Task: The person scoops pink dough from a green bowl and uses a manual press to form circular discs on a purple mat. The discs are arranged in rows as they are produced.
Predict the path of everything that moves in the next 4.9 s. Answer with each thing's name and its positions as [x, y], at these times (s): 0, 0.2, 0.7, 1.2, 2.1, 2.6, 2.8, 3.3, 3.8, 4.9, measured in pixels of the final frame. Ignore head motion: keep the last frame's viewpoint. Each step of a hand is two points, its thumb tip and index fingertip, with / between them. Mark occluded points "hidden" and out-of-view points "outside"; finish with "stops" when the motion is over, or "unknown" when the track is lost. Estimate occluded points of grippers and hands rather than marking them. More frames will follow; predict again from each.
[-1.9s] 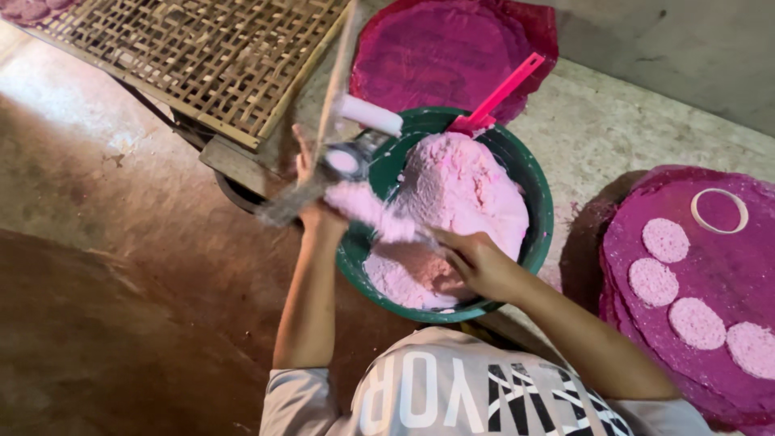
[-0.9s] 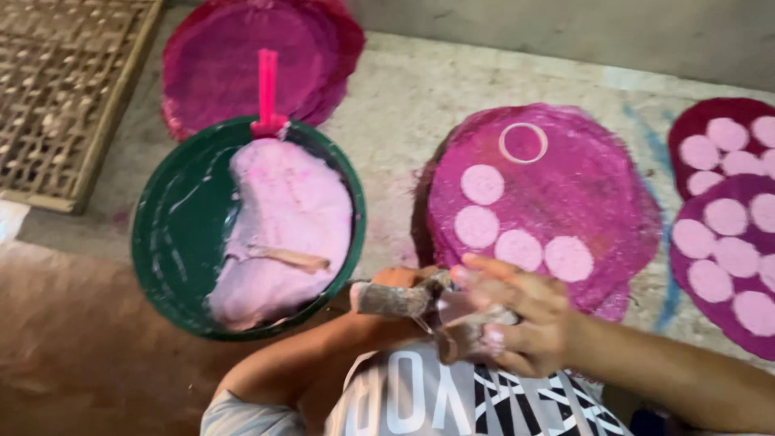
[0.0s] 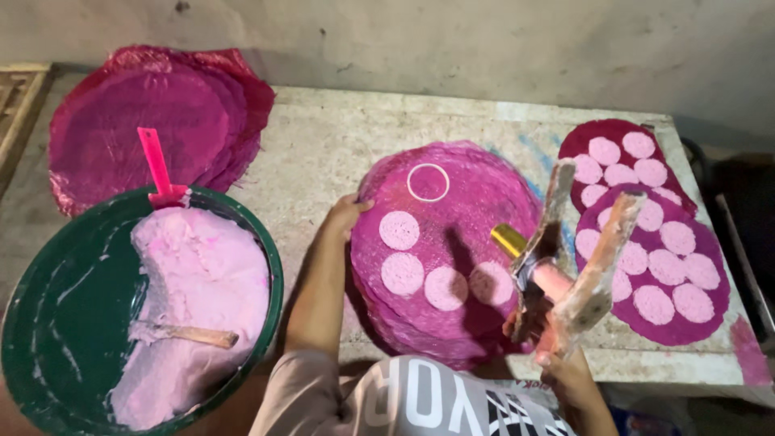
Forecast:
metal hand dough press: [551, 279] [541, 271] [503, 268] [421, 258] [388, 211] [378, 200] [382, 212] [388, 198] [431, 197] [406, 167]
white ring mold: [427, 182] [427, 182] [382, 211] [358, 213] [358, 213] [358, 213] [358, 213] [358, 213] [375, 230] [387, 189]
round purple mat: [448, 248] [448, 245] [449, 232] stops
left hand: [375, 200]/[378, 195] [367, 250]/[356, 239] [380, 253]/[382, 230] [346, 187]/[381, 169] [298, 172]/[314, 163] [291, 149]/[308, 147] [301, 160]/[315, 157] [302, 153]/[319, 149] [385, 266]/[372, 202] [313, 118]/[339, 124]
right hand: [543, 359]/[522, 311] [533, 343]/[517, 304] [505, 346]/[513, 330] [489, 285]/[449, 302] [421, 210]/[441, 264] [412, 213]/[420, 242] [419, 215]/[426, 252] [419, 208]/[431, 238] [479, 224]/[448, 227] [444, 169]/[460, 214]

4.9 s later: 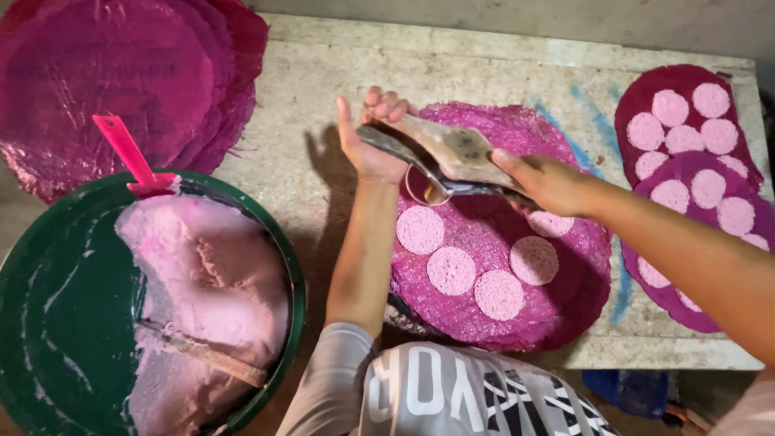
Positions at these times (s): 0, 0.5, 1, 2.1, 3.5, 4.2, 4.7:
metal hand dough press: [454, 155] [452, 158] [440, 152] [533, 157] outside outside outside
wooden-handled dough knife: [202, 351] [202, 351] [202, 351] [202, 351] [202, 351] [202, 351] [180, 320]
white ring mold: [427, 183] [427, 183] [427, 183] [455, 171] [630, 337] hidden hidden
left hand: [336, 98]/[371, 105] [348, 110]/[370, 119] [334, 91]/[362, 106] [461, 176]/[426, 132] outside outside outside
right hand: [500, 155]/[514, 205] [488, 154]/[509, 189] [481, 155]/[492, 185] [599, 213]/[547, 212] outside outside [117, 415]/[94, 379]

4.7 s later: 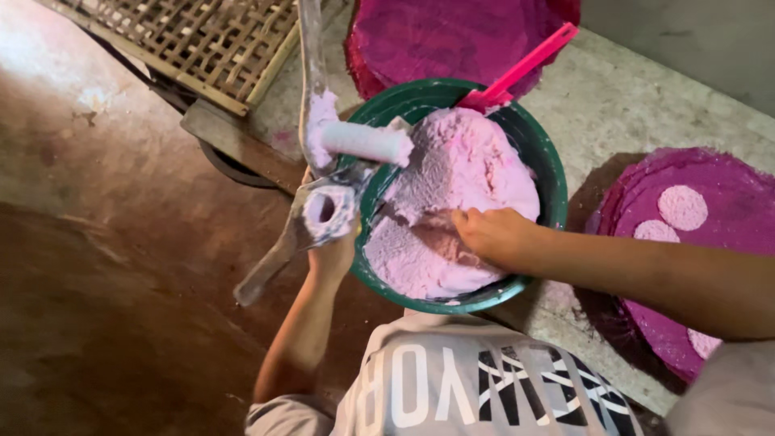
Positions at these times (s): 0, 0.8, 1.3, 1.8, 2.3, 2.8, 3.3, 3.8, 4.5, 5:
metal hand dough press: [327, 194] [347, 198] [324, 191] [413, 214] [399, 218] [391, 224] [386, 222] [379, 213] [377, 223] [356, 206]
wooden-handled dough knife: [448, 220] [457, 201] [476, 212] [511, 189] [550, 194] [543, 212] [541, 216] [544, 211] [522, 199] [520, 215]
left hand: [356, 205]/[348, 194] [371, 202]/[340, 172] [349, 191]/[325, 169] [434, 226]/[428, 172] [422, 220]/[422, 200] [410, 235]/[396, 180] [416, 229]/[407, 177] [404, 222]/[397, 179] [388, 216]/[383, 182] [381, 211]/[374, 188]
right hand: [465, 251]/[459, 215] [471, 219]/[468, 211] [496, 230]/[469, 216] [491, 213]/[484, 205] [573, 228]/[546, 213] [563, 237]/[547, 224] [552, 247]/[529, 223] [587, 242]/[556, 228] [567, 230]/[542, 217] [525, 238]/[502, 213]

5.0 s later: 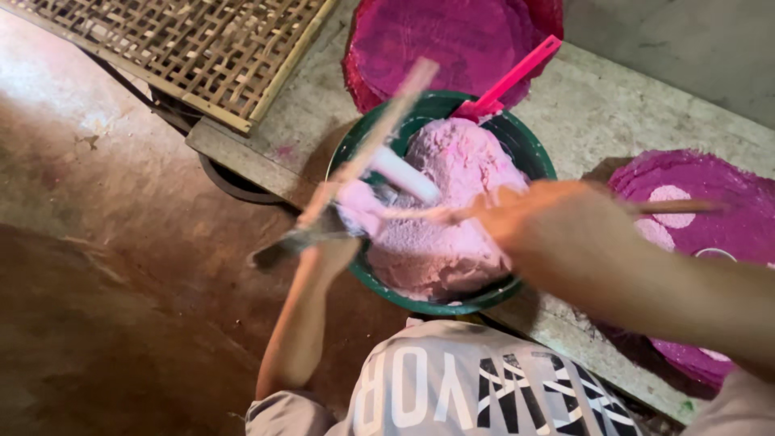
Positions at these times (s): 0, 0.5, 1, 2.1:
metal hand dough press: [343, 206] [331, 170] [306, 131] outside
wooden-handled dough knife: [496, 212] [437, 244] [441, 249] [627, 272]
left hand: [367, 210]/[360, 189] [359, 177]/[334, 147] [333, 148]/[291, 124] [763, 428]/outside
right hand: [497, 229]/[475, 206] [456, 271]/[432, 228] [453, 262]/[429, 230] outside

